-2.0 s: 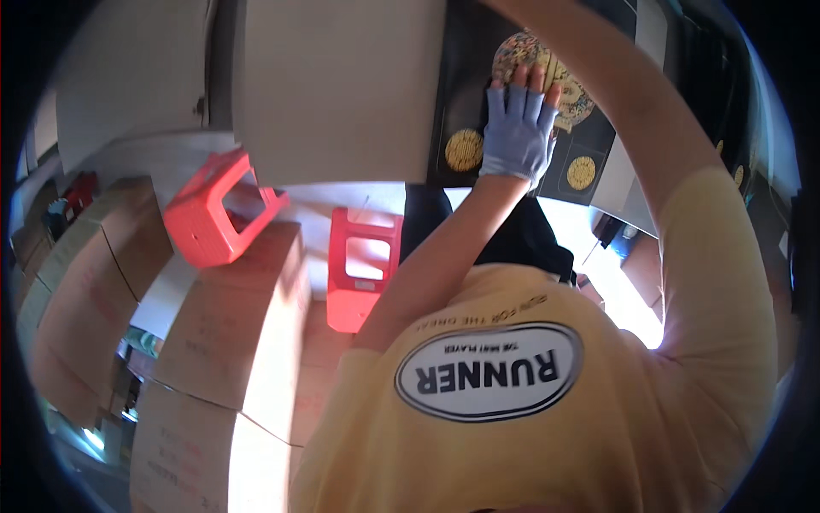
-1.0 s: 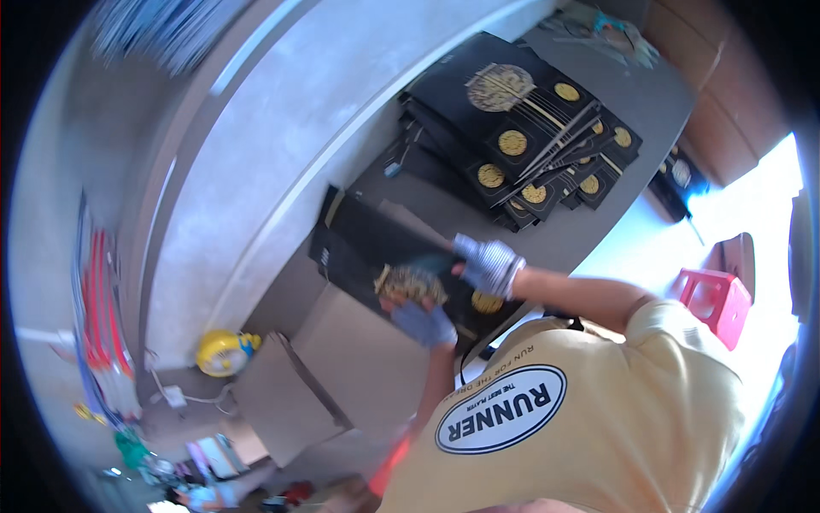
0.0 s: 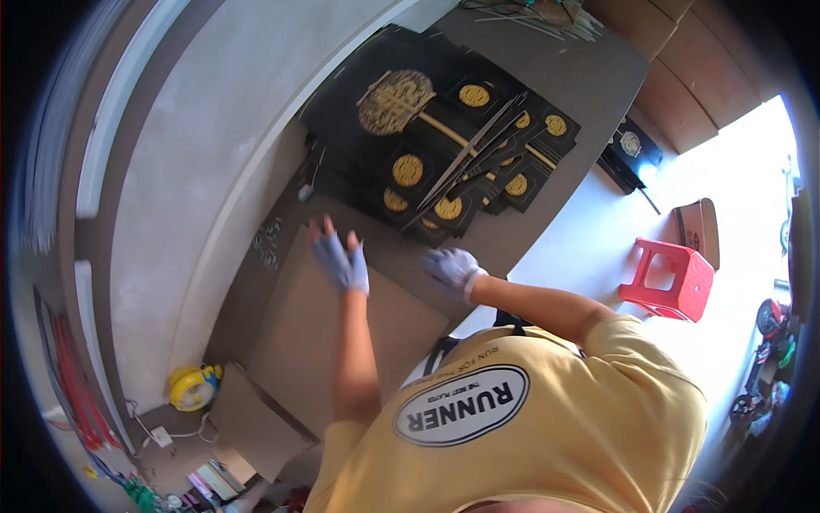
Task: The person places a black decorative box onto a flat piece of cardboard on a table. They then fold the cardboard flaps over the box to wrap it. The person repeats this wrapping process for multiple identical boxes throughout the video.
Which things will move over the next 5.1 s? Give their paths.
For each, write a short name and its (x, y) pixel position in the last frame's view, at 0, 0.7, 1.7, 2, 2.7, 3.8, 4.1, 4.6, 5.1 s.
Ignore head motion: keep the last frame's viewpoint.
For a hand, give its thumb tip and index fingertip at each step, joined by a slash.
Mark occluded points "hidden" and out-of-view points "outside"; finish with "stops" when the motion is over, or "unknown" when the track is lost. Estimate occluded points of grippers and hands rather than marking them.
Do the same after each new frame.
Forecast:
black and gold cardboard box sheet: (327, 340) (348, 322) (366, 306) (367, 309) (362, 320) (366, 324) (365, 329) (363, 323) (360, 317)
left hand: (358, 237)/(330, 221) (377, 382)/(358, 373) (320, 393)/(313, 399) (317, 390)/(314, 396) (320, 332)/(304, 324) (379, 352)/(359, 341) (377, 352)/(356, 340) (389, 341)/(361, 335) (394, 337)/(369, 333)
right hand: (427, 277)/(423, 261) (377, 267)/(389, 246) (406, 210)/(408, 195) (397, 208)/(403, 193) (329, 324)/(309, 309) (318, 277)/(306, 263) (343, 299)/(322, 281) (276, 338)/(262, 329) (393, 445)/(384, 448)

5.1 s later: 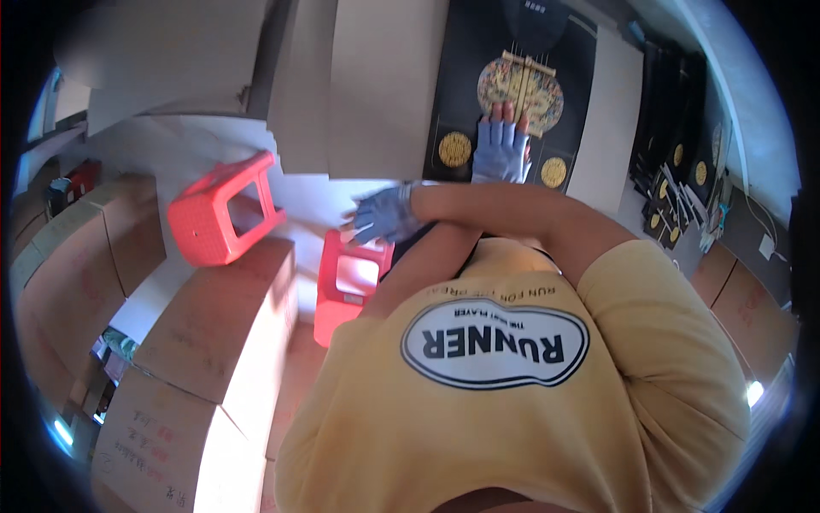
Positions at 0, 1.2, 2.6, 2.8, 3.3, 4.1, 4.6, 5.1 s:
black and gold cardboard box sheet: (516, 90) (684, 125) (702, 137) stops
black and gold cardboard box sheet: (384, 90) (384, 90) (497, 80) (494, 81) (530, 89) (490, 80) (488, 83) (487, 90)
left hand: (527, 147)/(522, 114) (682, 154)/(688, 132) (339, 54)/(327, 57) (320, 59)/(314, 60) (469, 42)/outside (475, 55)/(471, 29) (491, 108)/(485, 76) (492, 118)/(489, 86)
right hand: (368, 227)/(341, 217) (684, 203)/(701, 207) (619, 120)/(619, 121) (615, 116)/(615, 114) (594, 82)/(607, 58) (498, 73)/(514, 48) (507, 62)/(518, 35) (512, 184)/(523, 143)

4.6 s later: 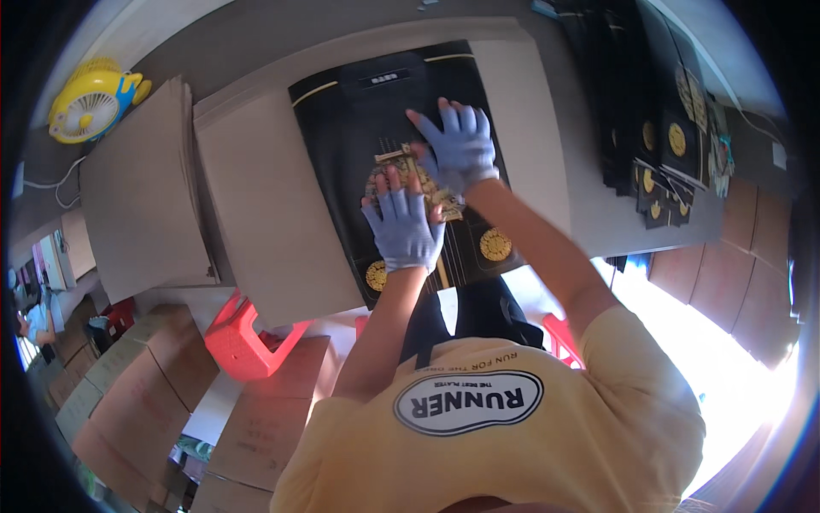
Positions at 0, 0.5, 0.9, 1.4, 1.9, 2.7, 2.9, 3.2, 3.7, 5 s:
black and gold cardboard box sheet: (407, 173) (414, 176) (424, 181) (427, 178) (415, 178) (664, 96) (630, 88) (630, 76) (675, 94) (675, 94)
black and gold cardboard box sheet: (269, 205) (269, 205) (269, 205) (269, 205) (269, 205) (269, 205) (269, 205) (269, 205) (269, 205) (429, 189)
left hand: (423, 196)/(402, 166) (428, 207)/(410, 175) (442, 206)/(423, 177) (471, 237)/(448, 208) (451, 242)/(436, 210) (674, 109)/(676, 77) (653, 103)/(654, 74) (664, 91)/(661, 61) (504, 144)/(493, 137) (414, 169)/(380, 129)
right hand: (418, 139)/(415, 102) (480, 255)/(476, 210) (282, 91)/(272, 70) (363, 336)/(335, 333) (534, 202)/(527, 191) (696, 158)/(690, 149) (665, 195)/(674, 181) (641, 240)/(648, 222) (548, 197)/(553, 184) (480, 144)/(485, 96)

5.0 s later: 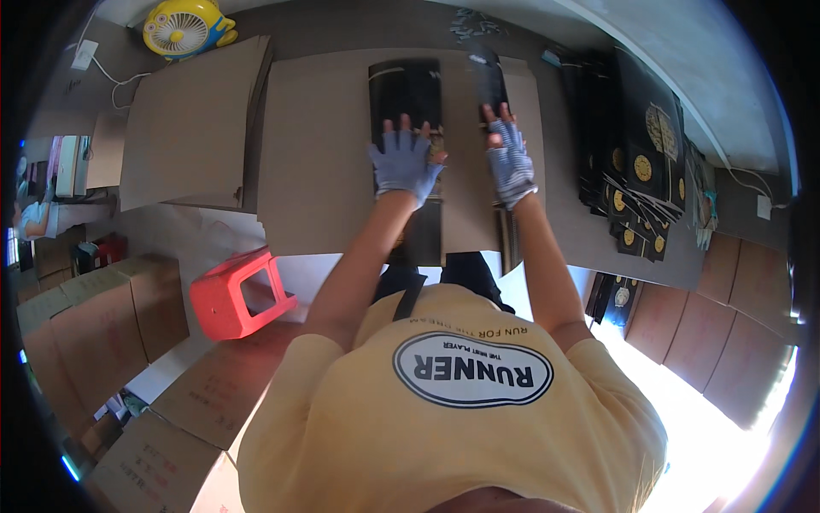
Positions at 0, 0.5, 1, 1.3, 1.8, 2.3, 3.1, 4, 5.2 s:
black and gold cardboard box sheet: (442, 160) (437, 186) (435, 190) (437, 187) (441, 199) (456, 176) (454, 171) (432, 181) (441, 162)
left hand: (433, 152)/(415, 118) (420, 151)/(413, 123) (422, 153)/(418, 126) (421, 150)/(418, 124) (417, 150)/(412, 122) (459, 224)/(447, 191) (406, 135)/(397, 108) (439, 197)/(434, 167) (436, 241)/(442, 190)
right hand: (484, 137)/(494, 107) (445, 152)/(452, 125) (440, 155)/(449, 127) (440, 149)/(451, 121) (441, 149)/(450, 118) (444, 150)/(454, 121) (447, 153)/(456, 120) (456, 104)/(459, 78) (462, 227)/(461, 198)

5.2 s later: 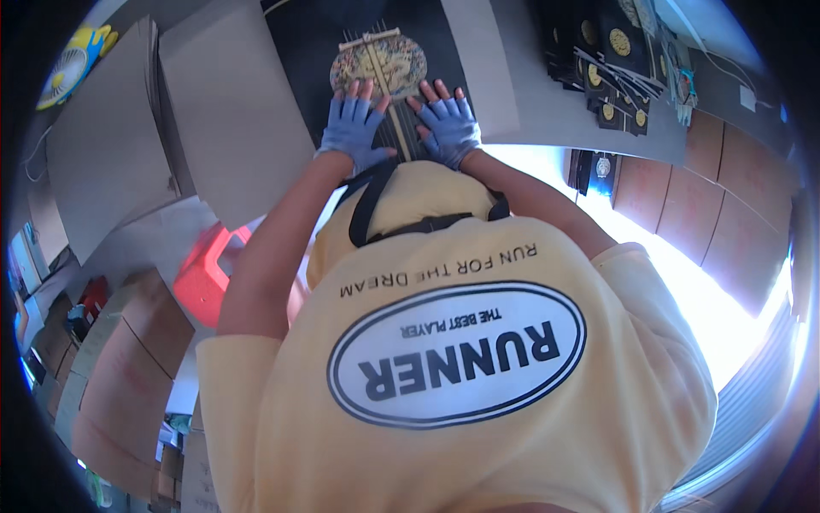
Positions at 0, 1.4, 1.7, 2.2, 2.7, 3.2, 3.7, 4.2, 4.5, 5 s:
black and gold cardboard box sheet: (377, 67) (374, 63) outside (601, 4) (632, 11) stops
black and gold cardboard box sheet: (231, 109) (231, 109) (231, 109) (231, 109) (231, 109) (332, 50) (337, 29) (374, 47) (365, 58) (367, 72)
left hand: (394, 154)/(386, 97) (381, 147)/(363, 88) (578, 36)/outside (623, 28)/(614, 1) (442, 90)/(432, 57) (354, 166)/(335, 143) (331, 152)/(310, 127) (233, 124)/(222, 133) (222, 115)/(212, 116) (336, 50)/(313, 29)
right hand: (419, 131)/(410, 100) (452, 104)/(460, 82) (615, 72)/(620, 59) (623, 128)/(642, 118) (487, 59)/(490, 42) (488, 29)/(499, 26) (493, 28)/(503, 26) (531, 17)/(529, 20) (516, 22)/outside (377, 45)/(372, 8)

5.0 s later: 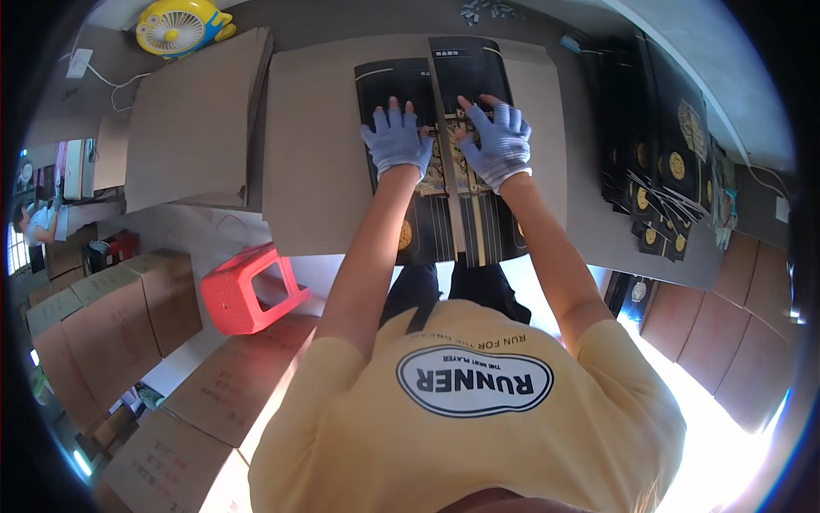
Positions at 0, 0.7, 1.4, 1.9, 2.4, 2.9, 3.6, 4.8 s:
black and gold cardboard box sheet: (442, 154) (434, 138) (459, 153) (440, 156) (376, 192) (449, 178) (766, 211) hidden
left hand: (423, 128)/(408, 102) (417, 132)/(409, 107) (448, 188)/(440, 157) (452, 179)/(440, 153) (490, 241)/(475, 210) (474, 238)/(467, 204) (663, 159)/(666, 129) unknown
right hand: (459, 135)/(463, 99) (438, 149)/(450, 115) (474, 39)/(480, 23) (477, 231)/(472, 200) (339, 127)/(327, 104) (487, 159)/(505, 137) (697, 179)/(709, 166) (650, 125)/(660, 112)

